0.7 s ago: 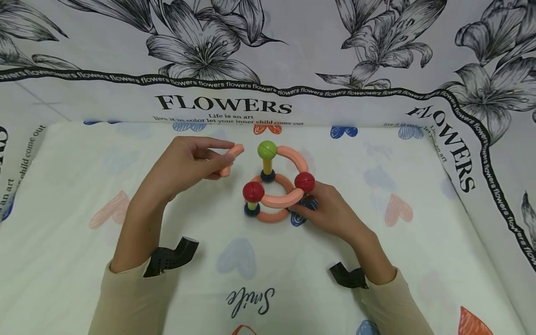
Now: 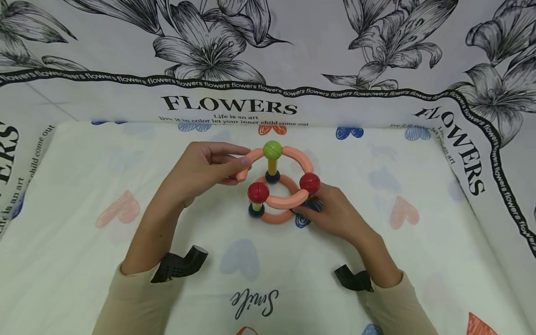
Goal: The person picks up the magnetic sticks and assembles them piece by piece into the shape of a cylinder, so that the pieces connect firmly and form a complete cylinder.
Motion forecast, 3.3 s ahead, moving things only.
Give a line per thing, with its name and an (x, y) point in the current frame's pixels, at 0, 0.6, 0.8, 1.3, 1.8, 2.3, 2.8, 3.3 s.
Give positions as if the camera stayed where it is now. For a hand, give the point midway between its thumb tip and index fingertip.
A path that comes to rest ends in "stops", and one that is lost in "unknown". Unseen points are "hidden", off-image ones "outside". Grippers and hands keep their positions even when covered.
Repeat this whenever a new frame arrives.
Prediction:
magnetic stick-and-ball cylinder frame: (282, 184) (283, 183) (283, 183) (283, 183) (282, 183) (277, 181) (275, 179) (273, 178)
left hand: (243, 157) (244, 158) (245, 158) (249, 158) (253, 160) (253, 162) (254, 160) (241, 168)

